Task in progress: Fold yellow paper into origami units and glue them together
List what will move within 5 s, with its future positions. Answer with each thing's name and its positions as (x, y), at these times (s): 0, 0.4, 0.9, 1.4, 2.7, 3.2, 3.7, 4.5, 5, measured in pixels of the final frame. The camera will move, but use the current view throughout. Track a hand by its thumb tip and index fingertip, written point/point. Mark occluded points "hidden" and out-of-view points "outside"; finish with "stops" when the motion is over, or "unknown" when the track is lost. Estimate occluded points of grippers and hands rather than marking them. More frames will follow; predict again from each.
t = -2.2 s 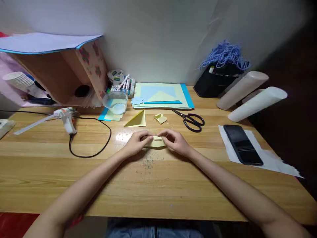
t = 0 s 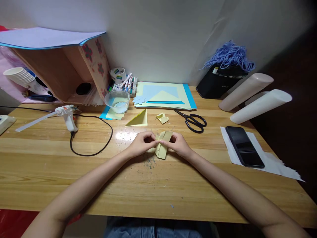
folded yellow paper strip: (163, 145) (164, 146) (165, 144) (166, 140) (161, 147) (161, 147) (162, 145) (155, 147) (156, 149)
left hand: (160, 143)/(155, 144) (159, 143)/(156, 147) (157, 137)/(158, 143) (159, 145)/(159, 143) (158, 142)/(158, 142) (158, 142)/(159, 138) (160, 143)/(155, 133) stops
right hand: (160, 143)/(160, 140) (159, 145)/(160, 141) (162, 140)/(162, 138) (164, 135)/(164, 137) (161, 141)/(160, 141) (161, 142)/(160, 143) (161, 141)/(161, 141) (159, 144)/(162, 145) (160, 143)/(163, 145)

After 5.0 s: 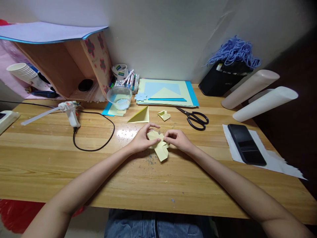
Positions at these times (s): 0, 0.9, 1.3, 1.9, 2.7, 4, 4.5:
folded yellow paper strip: (158, 145) (159, 146) (159, 147) (158, 145) (156, 138) (160, 142) (159, 145)
left hand: (160, 140)/(159, 129) (161, 141)/(160, 131) (162, 141)/(161, 131) (161, 139)/(160, 130) (157, 133)/(155, 123) (161, 138)/(159, 140) (161, 139)/(160, 141)
right hand: (162, 139)/(165, 142) (162, 143)/(165, 144) (163, 143)/(166, 144) (164, 140)/(165, 144) (163, 138)/(164, 139) (167, 132)/(166, 137) (166, 137)/(165, 140)

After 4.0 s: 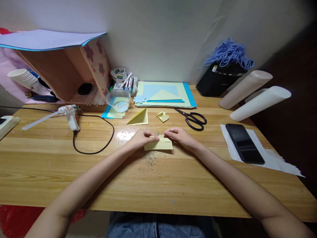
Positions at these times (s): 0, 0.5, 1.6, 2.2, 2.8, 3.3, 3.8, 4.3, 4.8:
right hand: (165, 133)/(164, 138) (164, 139)/(164, 141) stops

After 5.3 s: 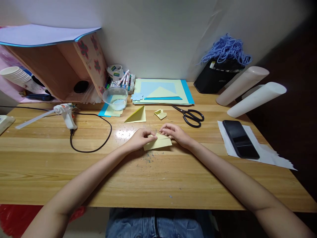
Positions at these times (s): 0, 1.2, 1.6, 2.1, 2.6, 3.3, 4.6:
folded yellow paper strip: (158, 142) (157, 145) (152, 136) (151, 138) (151, 136) (151, 138) (152, 138)
left hand: (157, 137)/(157, 140) (155, 139)/(156, 140) (156, 133)/(153, 125) (155, 133)/(152, 126) (156, 132)/(151, 124) (158, 137)/(153, 125) (158, 136)/(154, 127)
right hand: (162, 130)/(161, 132) (162, 141)/(162, 141) (159, 134)/(159, 135) (158, 136)/(158, 136) (159, 134)/(160, 136) (158, 136)/(160, 139) (159, 135)/(161, 139)

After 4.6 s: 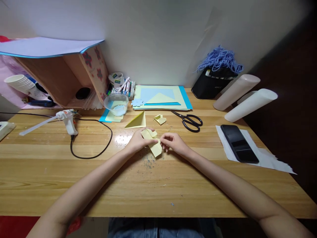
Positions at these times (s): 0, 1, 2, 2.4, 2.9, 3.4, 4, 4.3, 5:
folded yellow paper strip: (153, 143) (158, 143) (159, 147) (159, 150) stops
left hand: (158, 140)/(154, 131) (156, 137)/(154, 138) (155, 141)/(155, 143) (157, 145)/(156, 145) stops
right hand: (159, 139)/(161, 143) (158, 137)/(159, 137) (159, 142)/(160, 143) (158, 143)/(159, 145) stops

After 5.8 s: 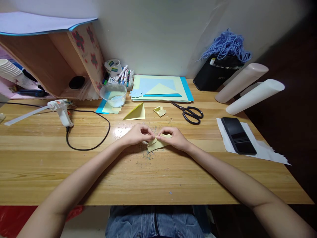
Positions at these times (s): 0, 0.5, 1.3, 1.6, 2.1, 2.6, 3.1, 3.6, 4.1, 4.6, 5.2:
folded yellow paper strip: (158, 143) (158, 140) (159, 143) (157, 142) (158, 143) (156, 133) (158, 136) (157, 141) (153, 138) stops
left hand: (155, 138)/(154, 139) (156, 135)/(155, 128) (158, 137)/(158, 126) (156, 133)/(155, 125) (157, 134)/(155, 126) (151, 126)/(148, 121) (154, 135)/(157, 133) (156, 131)/(156, 136) (152, 127)/(153, 131) (155, 127)/(154, 130) (156, 130)/(154, 132)
right hand: (158, 138)/(158, 139) (158, 135)/(159, 136) (158, 136)/(159, 136) (159, 133)/(160, 134) (159, 135)/(160, 135) (159, 129)/(160, 128) (161, 129)/(161, 129) (162, 133)/(157, 130) (162, 134)/(153, 126) (164, 132)/(154, 123) (160, 130)/(161, 131)

